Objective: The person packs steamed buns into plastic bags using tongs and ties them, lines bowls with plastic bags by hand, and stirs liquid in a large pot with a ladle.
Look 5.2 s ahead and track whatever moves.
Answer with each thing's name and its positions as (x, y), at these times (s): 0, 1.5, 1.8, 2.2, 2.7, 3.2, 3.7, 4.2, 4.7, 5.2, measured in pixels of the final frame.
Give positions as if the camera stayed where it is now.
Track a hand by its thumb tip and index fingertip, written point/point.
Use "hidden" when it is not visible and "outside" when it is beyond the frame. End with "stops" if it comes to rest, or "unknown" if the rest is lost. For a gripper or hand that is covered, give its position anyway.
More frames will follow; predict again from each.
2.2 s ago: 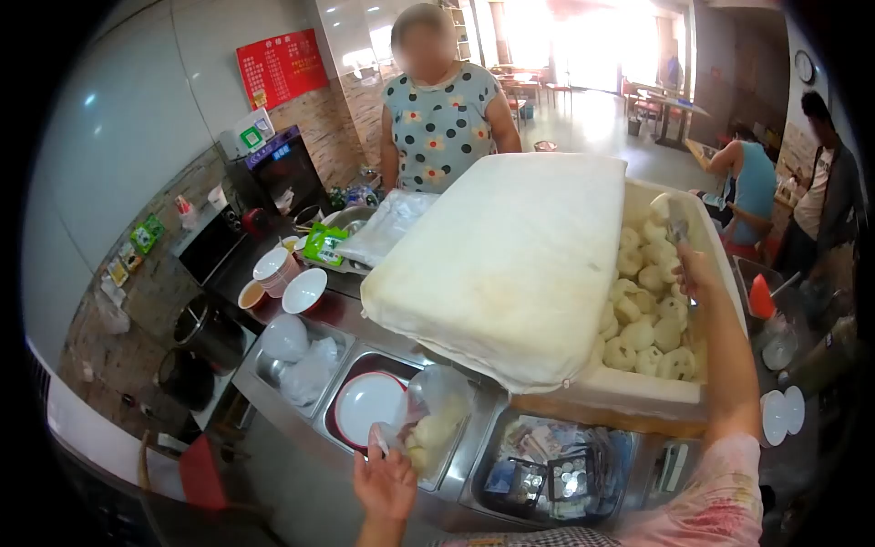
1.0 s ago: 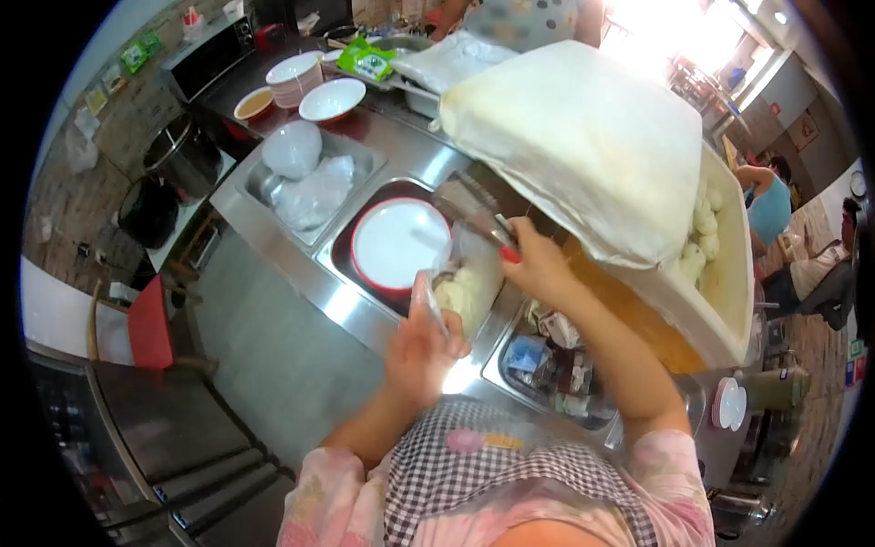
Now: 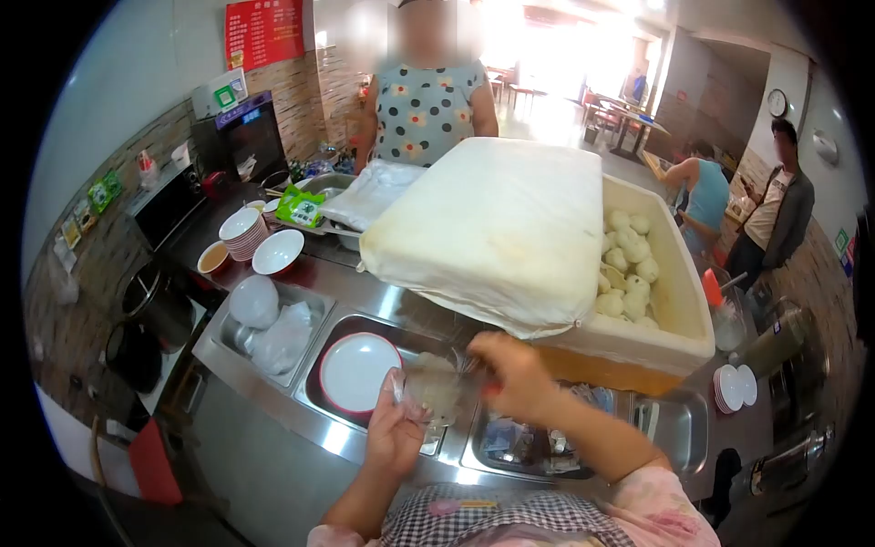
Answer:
metal tongs with red handle: (479, 372) (658, 250) (661, 252) (660, 252) (660, 252) (660, 249) (659, 251) (659, 251) (647, 240) (409, 280)
clear plastic bag of buns: (432, 391) (448, 385) (460, 396) (464, 336) (462, 275) (447, 297) (447, 291) (441, 272) (422, 282) (386, 270)
white cloth-covered foam lid: (495, 232) (607, 266) stops
left hand: (396, 409)/(396, 372) (388, 414)/(408, 376) (367, 389)/(404, 338) (375, 266)/(417, 248) (439, 223)/(449, 221) (416, 285)/(407, 251) (432, 247)/(421, 221) (401, 257)/(395, 230) (389, 283)/(382, 252) (377, 286)/(375, 256)
right hand: (483, 376)/(472, 342) (666, 273)/(684, 250) (668, 273)/(684, 252) unknown

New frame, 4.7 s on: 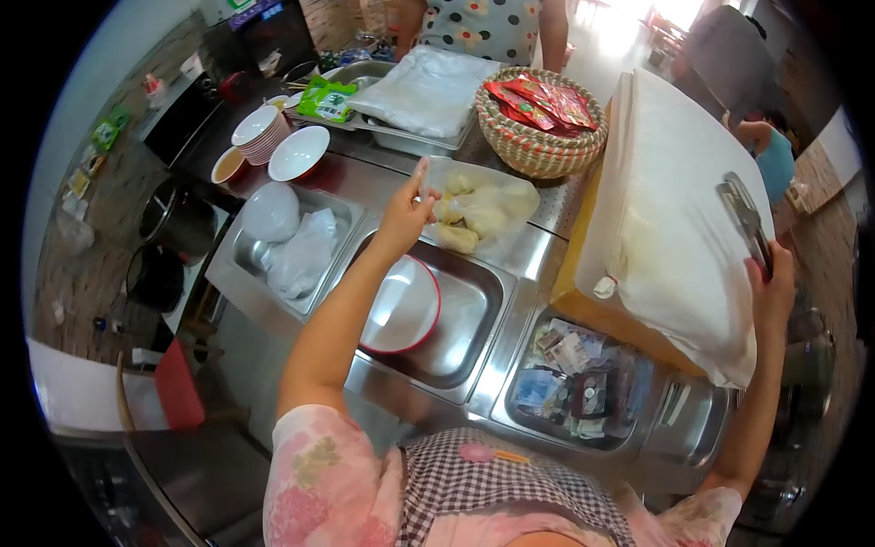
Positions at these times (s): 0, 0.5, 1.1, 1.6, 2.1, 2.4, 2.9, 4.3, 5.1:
metal tongs with red handle: (749, 227) (458, 198) (502, 211) (552, 337) (583, 379) (655, 416) (703, 429) hidden (643, 463)
clear plastic bag of buns: (479, 209) (437, 192) (450, 191) (478, 199) (487, 209) stops
white cloth-covered foam lid: (684, 222) (684, 222) (684, 222) (684, 222) (684, 222) (684, 222) (739, 225) (797, 235) (702, 213)
white steamed bun: hidden (445, 197) (479, 181) (544, 288) (581, 312) (663, 352) (701, 380) hidden hidden
left hand: (432, 201)/(426, 160) (417, 204)/(416, 165) (428, 198)/(421, 156) (452, 235)/(452, 176) (407, 216)/(408, 198) (571, 303)/(613, 282) (709, 177)/(738, 175) (719, 113)/(742, 102) (638, 298)/(647, 287)
right hand: (753, 262)/(767, 240) (473, 203)/(477, 187) (507, 240)/(510, 244) (544, 371)/(551, 351) (573, 407)/(569, 387) (647, 446)/(626, 432) (709, 458)/(685, 449) (670, 206)/(683, 208) (675, 461)/(632, 442)

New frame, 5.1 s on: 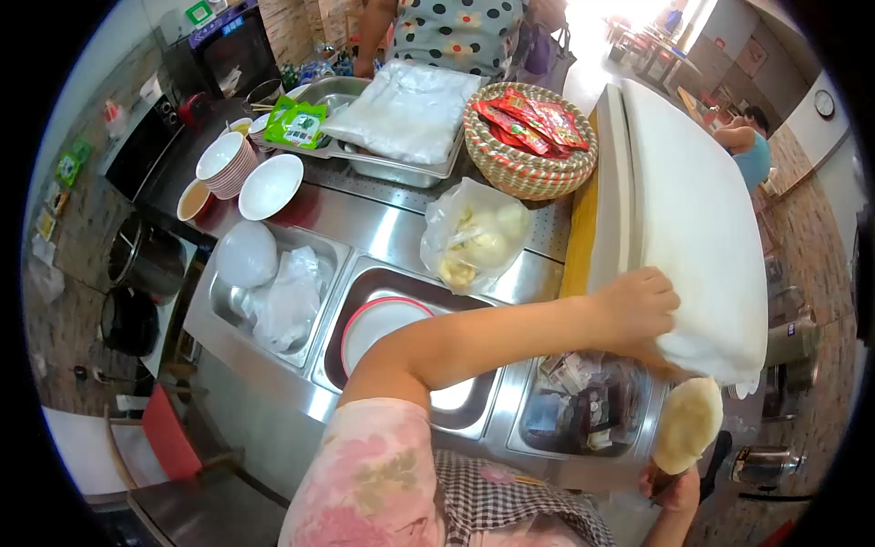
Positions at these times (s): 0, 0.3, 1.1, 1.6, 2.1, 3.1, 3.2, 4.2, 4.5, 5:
metal tongs with red handle: (666, 476) (627, 453) (468, 256) (546, 235) (543, 258) (500, 257) (500, 261) (546, 242) (552, 242) (548, 256)
pale steamed bun: (688, 424) (636, 390) (452, 222) hidden hidden hidden hidden hidden hidden hidden
left hand: (652, 333)/(661, 323) (474, 228)/(423, 177) (418, 207)/(431, 200) (411, 208)/(424, 194) (413, 210)/(422, 194) (415, 208)/(423, 188) (416, 211)/(424, 191) (417, 215)/(419, 189) (426, 220)/(429, 193) (427, 219)/(431, 190)
right hand: (695, 471)/(652, 457) (656, 460)/(612, 455) (465, 284)/(485, 275) (530, 267)/(546, 255) (523, 296)/(554, 267) (523, 285)/(525, 258) (524, 291)/(528, 267) (539, 275)/(568, 257) (540, 276)/(566, 257) (539, 274)/(545, 277)

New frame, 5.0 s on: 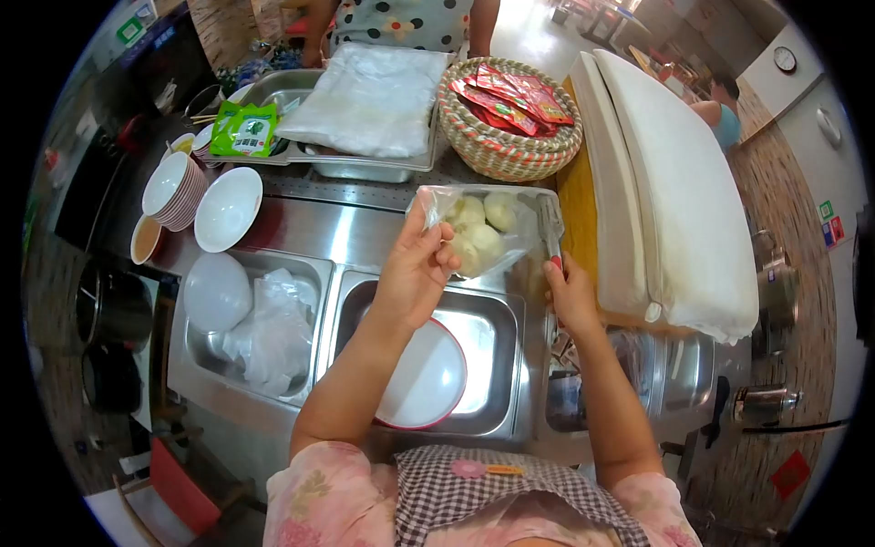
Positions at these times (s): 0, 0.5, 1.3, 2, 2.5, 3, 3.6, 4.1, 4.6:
metal tongs with red handle: (552, 243) (583, 261) (524, 257) (489, 225) (501, 229) (525, 226) (518, 224) (510, 239) (553, 340)
left hand: (434, 229)/(429, 192) (444, 230)/(439, 190) (426, 218)/(420, 183) (424, 225)/(419, 190) (412, 224)/(404, 189) (417, 229)/(409, 189) (421, 219)/(417, 181) (418, 221)/(413, 183) (422, 231)/(413, 193)
right hand: (547, 264)/(551, 265) (575, 274)/(566, 281) (532, 298)/(546, 263) (507, 250)/(518, 214) (520, 262)/(527, 221) (534, 264)/(553, 225) (522, 253)/(546, 218) (517, 276)/(541, 231) (544, 378)/(577, 332)

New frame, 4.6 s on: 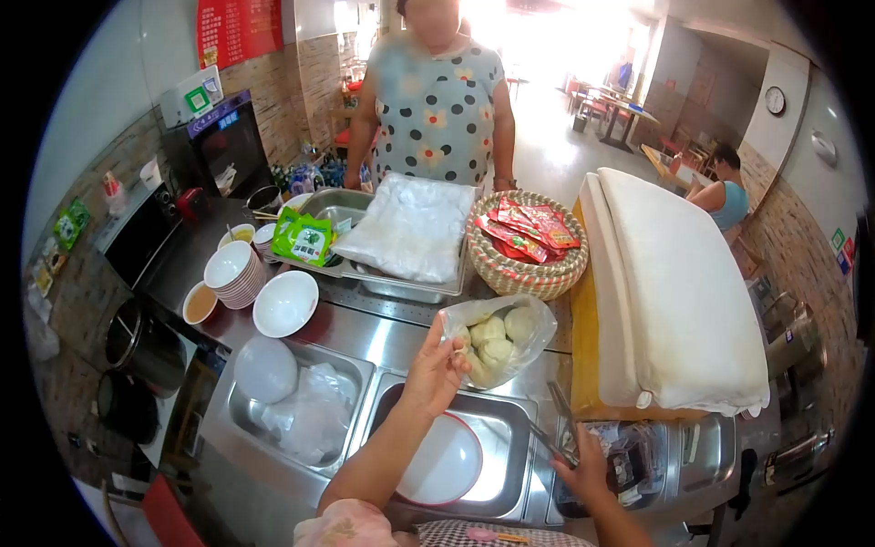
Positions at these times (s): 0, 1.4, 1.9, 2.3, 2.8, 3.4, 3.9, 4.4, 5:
metal tongs with red handle: (561, 432) (556, 447) (493, 385) (516, 387) (605, 461) (721, 461) (658, 295) (684, 283) (710, 322)
white cloth-covered foam lid: (673, 294) (673, 294) (673, 294) (673, 294) (673, 294) (729, 280) (734, 260) (732, 249) (744, 260)
white steamed bun: hidden (481, 385) (477, 378) (492, 369) (583, 417) (715, 418) (647, 262) hidden hidden
left hand: (449, 341)/(444, 312) (439, 368)/(442, 348) (438, 371)/(441, 347) (436, 362)/(437, 340) (475, 365)/(440, 331) (719, 272)/(750, 259) (717, 226)/(747, 213) (717, 217)/(740, 205) (710, 253)/(745, 221)
right hand: (553, 466)/(581, 424) (556, 480)/(577, 448) (505, 417)/(518, 383) (526, 405)/(522, 412) (620, 472)/(592, 466) (732, 473)/(709, 480) (660, 282)/(651, 300) (687, 277)/(694, 279) (720, 335)/(716, 327)

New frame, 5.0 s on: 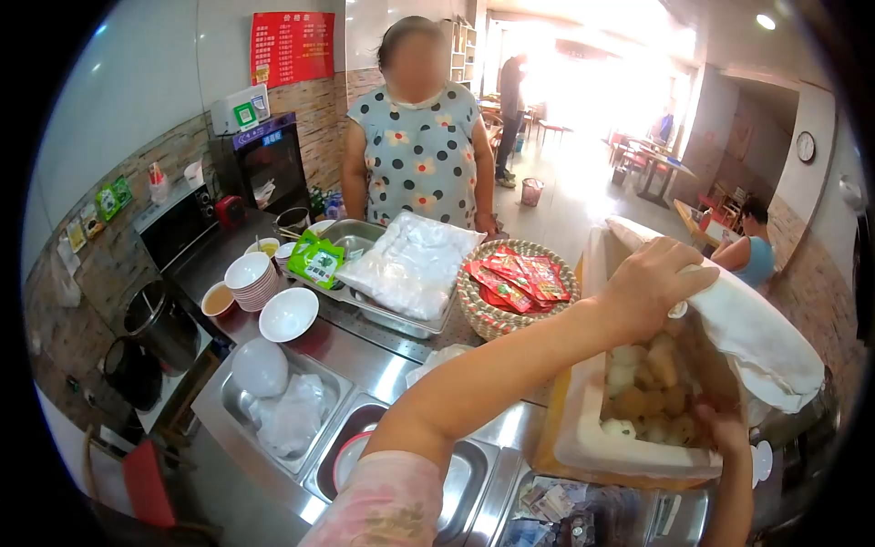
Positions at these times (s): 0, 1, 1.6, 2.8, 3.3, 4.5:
metal tongs with red handle: (694, 390) (586, 541) outside outside outside (507, 536)
white cloth-covered foam lid: (738, 321) (675, 353) stops
white steamed bun: hidden (572, 493) (497, 493) (513, 500) (503, 501) (491, 494)
left hand: (676, 313)/(716, 275) (549, 487)/(569, 450) (407, 450)/(394, 414) (419, 459)/(418, 428) (416, 457)/(413, 427) (425, 419)/(406, 387)
right hand: (702, 404)/(702, 395) outside/(568, 539) outside/(510, 527) outside/(521, 535) outside/(513, 535) outside/(499, 532)

